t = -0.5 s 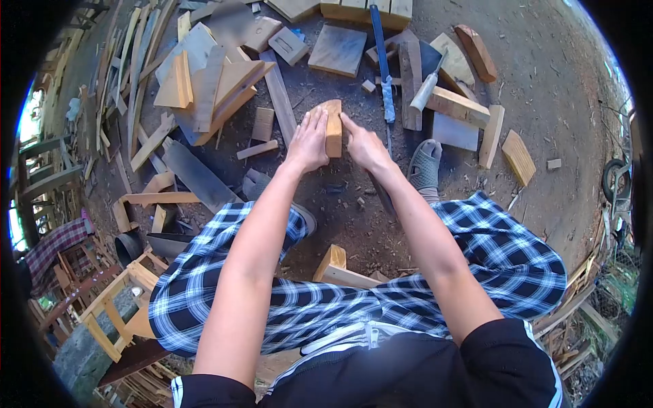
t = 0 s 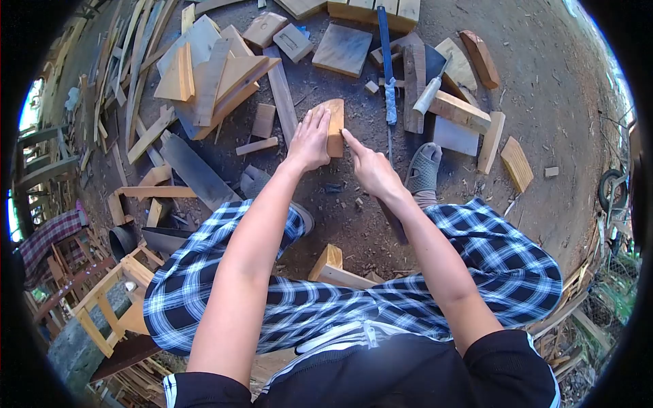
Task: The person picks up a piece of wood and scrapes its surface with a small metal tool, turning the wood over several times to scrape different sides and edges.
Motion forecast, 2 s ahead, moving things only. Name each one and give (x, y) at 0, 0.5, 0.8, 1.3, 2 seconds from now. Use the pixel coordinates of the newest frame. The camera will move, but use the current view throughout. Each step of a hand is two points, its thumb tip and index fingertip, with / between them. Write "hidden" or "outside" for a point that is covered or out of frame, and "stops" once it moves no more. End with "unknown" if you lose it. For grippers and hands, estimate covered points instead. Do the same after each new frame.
long dark metal scraping tool: (382, 200) (378, 183) (378, 199) (373, 176) (378, 202)
right hand: (356, 152)/(346, 130) (354, 135)/(346, 115) (353, 149)/(345, 128) (351, 124)/(344, 106) (353, 152)/(346, 129)

